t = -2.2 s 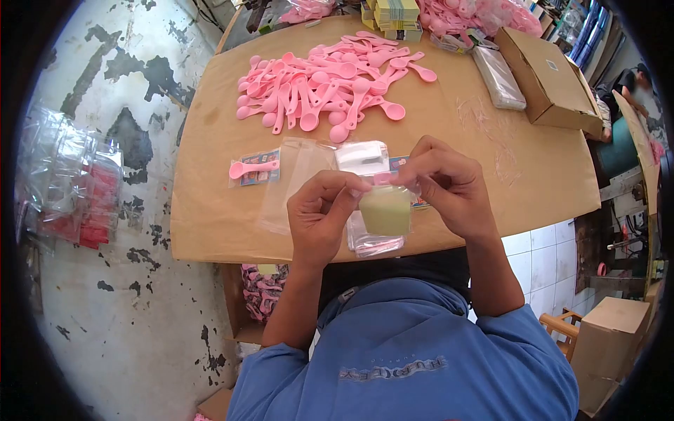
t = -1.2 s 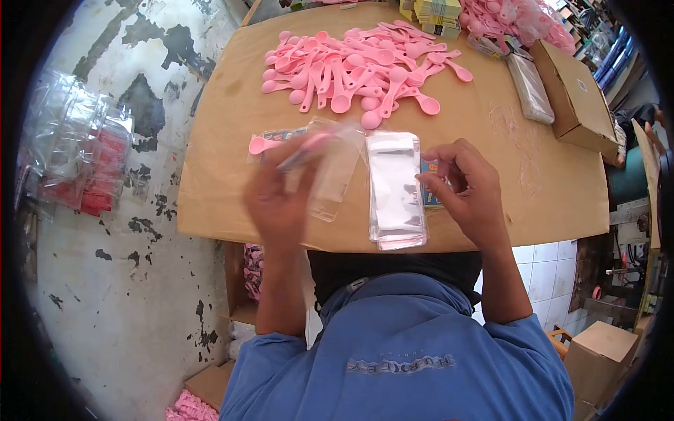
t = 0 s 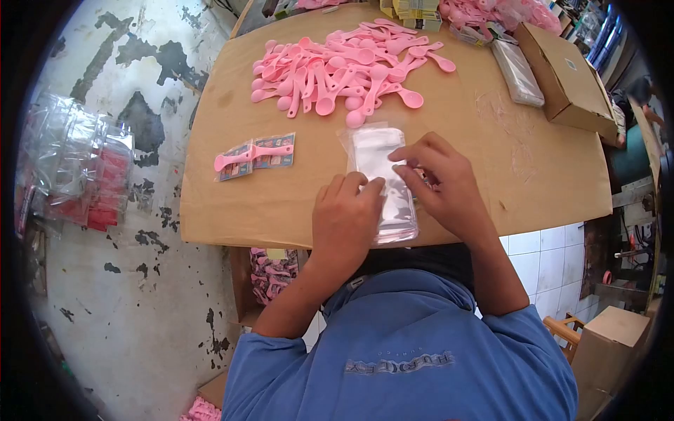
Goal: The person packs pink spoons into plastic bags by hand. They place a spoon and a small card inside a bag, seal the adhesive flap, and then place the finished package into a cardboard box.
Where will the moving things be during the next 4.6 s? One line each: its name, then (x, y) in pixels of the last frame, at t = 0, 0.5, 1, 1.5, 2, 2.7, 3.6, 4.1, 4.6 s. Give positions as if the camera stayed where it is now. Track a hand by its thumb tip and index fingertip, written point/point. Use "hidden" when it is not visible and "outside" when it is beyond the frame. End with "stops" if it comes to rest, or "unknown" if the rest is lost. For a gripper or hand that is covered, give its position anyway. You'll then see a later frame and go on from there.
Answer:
clear plastic bag: (365, 163) (371, 173) (326, 166) (320, 158) (334, 154) (343, 151) (382, 160) (371, 187) (371, 197)
blue picture card with yellow back: (414, 158) (414, 158) (427, 170) (446, 150) (419, 159) (410, 158) (388, 161) (362, 193) (359, 210)
left hand: (380, 200)/(379, 183) (361, 188)/(340, 187) (318, 171)/(315, 169) (319, 162)/(323, 153) (347, 155)/(340, 149) (359, 155)/(353, 145) (398, 165)/(386, 144) (358, 161)/(327, 115) (368, 166)/(358, 120)
right hand: (403, 170)/(402, 163) (398, 189)/(396, 183) (426, 174)/(452, 168) (453, 148)/(451, 149) (440, 164)/(435, 157) (428, 170)/(425, 166) (419, 167)/(420, 152) (402, 191)/(405, 183) (400, 194)/(420, 176)

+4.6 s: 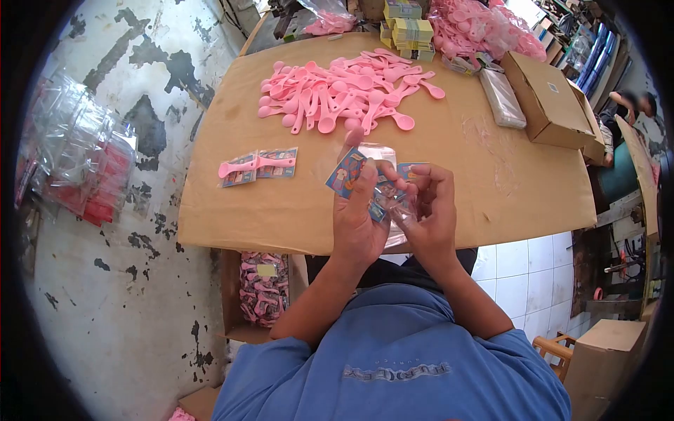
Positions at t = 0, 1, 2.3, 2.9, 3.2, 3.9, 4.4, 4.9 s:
clear plastic bag: (369, 189) (310, 193) (378, 174) (374, 173) (375, 184) (401, 183) (402, 198) (391, 194)
blue picture card with yellow back: (363, 184) (303, 190) (366, 162) (370, 166) (373, 174) (399, 199) (401, 207) (392, 199)
pink plastic spoon: hidden hidden (382, 181) (366, 159) (368, 163) hidden hidden hidden
left hand: (366, 168)/(359, 133) (279, 169)/(297, 153) (353, 135)/(377, 120) (370, 134)/(384, 126) (377, 137)/(395, 129) (410, 164)/(407, 142) (414, 182)/(404, 140) (398, 165)/(399, 154)
right hand: (392, 197)/(409, 181) (429, 76)/(423, 70) (437, 205)/(431, 194) (411, 201)/(409, 175) (426, 174)/(408, 159) (430, 171)/(447, 133) (427, 150)/(429, 133) (498, 135)/(500, 125)

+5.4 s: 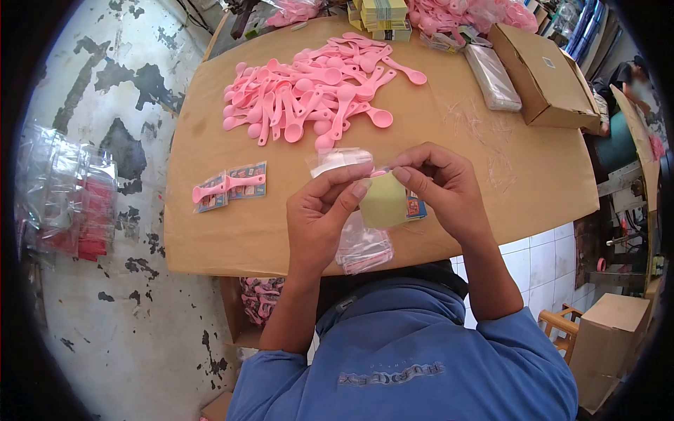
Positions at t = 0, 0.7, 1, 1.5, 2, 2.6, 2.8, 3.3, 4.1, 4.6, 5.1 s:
clear plastic bag: (383, 200) (386, 201) (386, 204) (249, 173) (250, 156) stops
blue picture card with yellow back: (383, 201) (386, 203) (384, 205) (249, 175) (250, 157) stops
pink plastic spoon: (379, 173) (384, 179) (380, 188) (245, 169) (244, 155) stops
clear plastic bag: hidden hidden (339, 177) (339, 177) (312, 187) (295, 203) (283, 209) (299, 241) (301, 205) (320, 175) (317, 194)
blue picture card with yellow back: (415, 205) (415, 205) (415, 205) (415, 205) (402, 180) (375, 227) (372, 233) (357, 287) (351, 238) (321, 180) (296, 195)
left hand: (361, 186)/(363, 168) (371, 191)/(361, 166) (369, 219)/(366, 185) (242, 191)/(237, 167) (320, 197)/(312, 208) (309, 196)/(302, 178) (316, 203)/(311, 182) (327, 223)/(321, 199) (330, 195)/(329, 180) (349, 182)/(349, 164) (313, 167)/(298, 133)
right hand: (401, 173)/(395, 166) (401, 191)/(401, 163) (405, 201)/(410, 152) (413, 195)/(437, 190) (425, 186)/(433, 189) (408, 214)/(404, 208) (402, 214)/(398, 206) (400, 241)/(402, 228) (397, 218)/(401, 212) (370, 175)/(373, 167) (351, 198)/(361, 191)

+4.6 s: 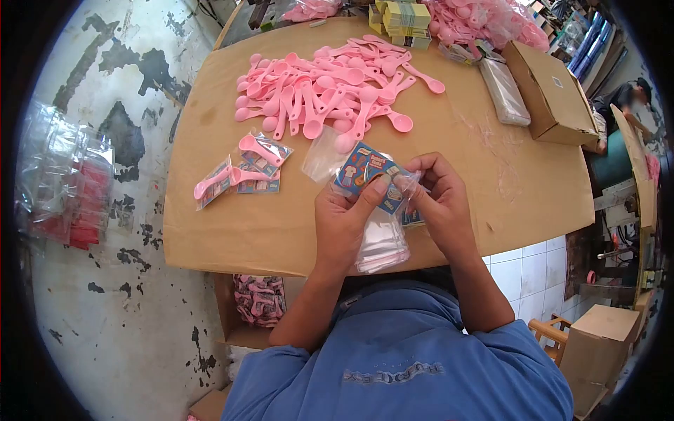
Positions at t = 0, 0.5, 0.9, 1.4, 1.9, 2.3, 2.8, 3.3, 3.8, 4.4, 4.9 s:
clear plastic bag: (358, 174) (358, 193) (340, 188) (291, 202) (278, 201) (280, 191) (333, 192) (349, 204) (369, 200) (375, 202) (369, 206)
blue picture card with yellow back: (374, 178) (354, 193) (332, 187) (287, 200) (273, 199) (278, 189) (328, 190) (341, 195) (369, 215) (375, 213) (370, 211)
pink plastic spoon: (427, 80) (427, 80) (427, 80) (434, 87) (445, 98) (359, 193) (324, 185) (336, 187) (371, 184) (382, 189) (369, 184)
left hand: (380, 183)/(379, 165) (348, 165)/(332, 129) (329, 162)/(332, 139) (265, 179)/(278, 162) (234, 189)/(250, 167) (238, 186)/(255, 154) (305, 170)/(322, 146) (325, 163)/(350, 144) (371, 192)/(370, 160) (383, 199)/(365, 149) (373, 189)/(370, 163)
right hand: (401, 178)/(402, 170) (380, 199)/(389, 193) (373, 203)/(384, 189) (414, 65)/(412, 57) (457, 72)/(458, 65) (407, 200)/(411, 192) (369, 211)/(383, 175) (385, 204)/(369, 193) (381, 201)/(384, 151) (394, 154)/(388, 134) (503, 124)/(509, 122)

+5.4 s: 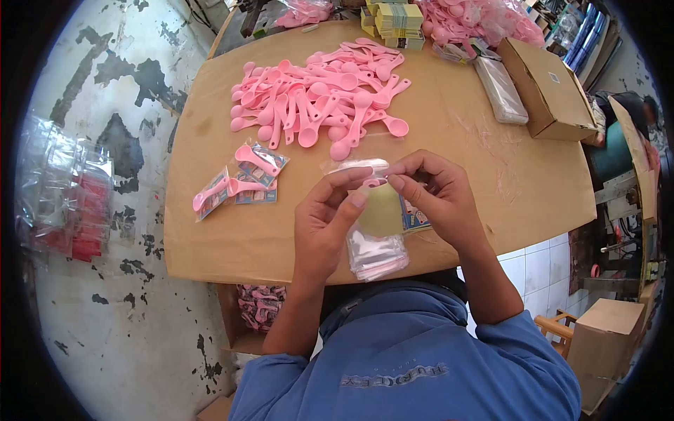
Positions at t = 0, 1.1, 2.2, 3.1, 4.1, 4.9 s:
clear plastic bag: (379, 208) (380, 206) (255, 157) stops
blue picture card with yellow back: (379, 210) (379, 209) (257, 156) stops
pink plastic spoon: (374, 183) (372, 190) (251, 161) stops
clear plastic bag: hidden (353, 180) (321, 190) (279, 206) (286, 197) (294, 187)
blue picture card with yellow back: (414, 214) (414, 214) (428, 182) (352, 217) (377, 203) (375, 184)
left hand: (365, 195)/(365, 173) (368, 224)/(361, 187) (327, 205)/(321, 200) (257, 200)/(266, 193) (291, 192)/(286, 190) (315, 185)/(292, 169)
right hand: (396, 183)/(389, 175) (394, 190)/(405, 154) (436, 187)/(446, 189) (363, 215)/(375, 219) (393, 205)/(390, 203) (392, 188)/(388, 188)

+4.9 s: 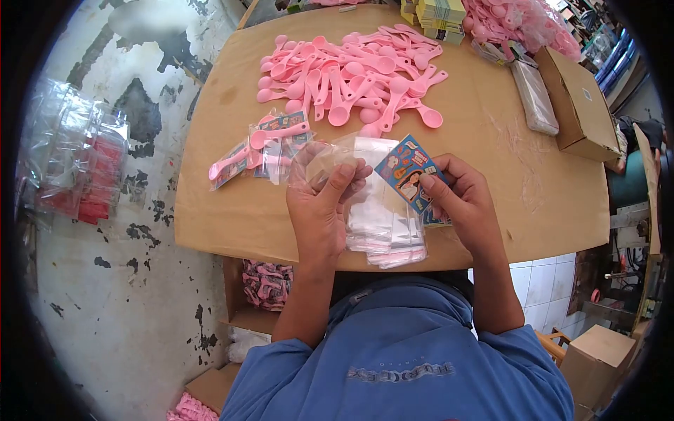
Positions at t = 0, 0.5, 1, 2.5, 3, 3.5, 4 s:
clear plastic bag: (321, 165) (338, 165) (362, 174) (301, 196) (309, 196) (291, 187) (354, 194)
blue picture card with yellow back: (410, 173) (401, 189) (372, 180) (296, 195) (304, 194) (283, 186) (339, 186)
pink plastic spoon: hidden hidden hidden hidden (440, 91) (440, 116) (357, 197)
left hand: (346, 165)/(321, 146) (374, 172)/(341, 135) (389, 178)/(361, 136) (259, 165)/(277, 147) (271, 173)/(292, 156) (239, 173)/(260, 147) (290, 169)/(317, 137)
right hand: (426, 179)/(420, 178) (415, 195)/(410, 185) (400, 188)/(403, 175) (445, 91)/(442, 87) (448, 91)/(443, 81) (462, 143)/(461, 137) (406, 226)/(399, 205)

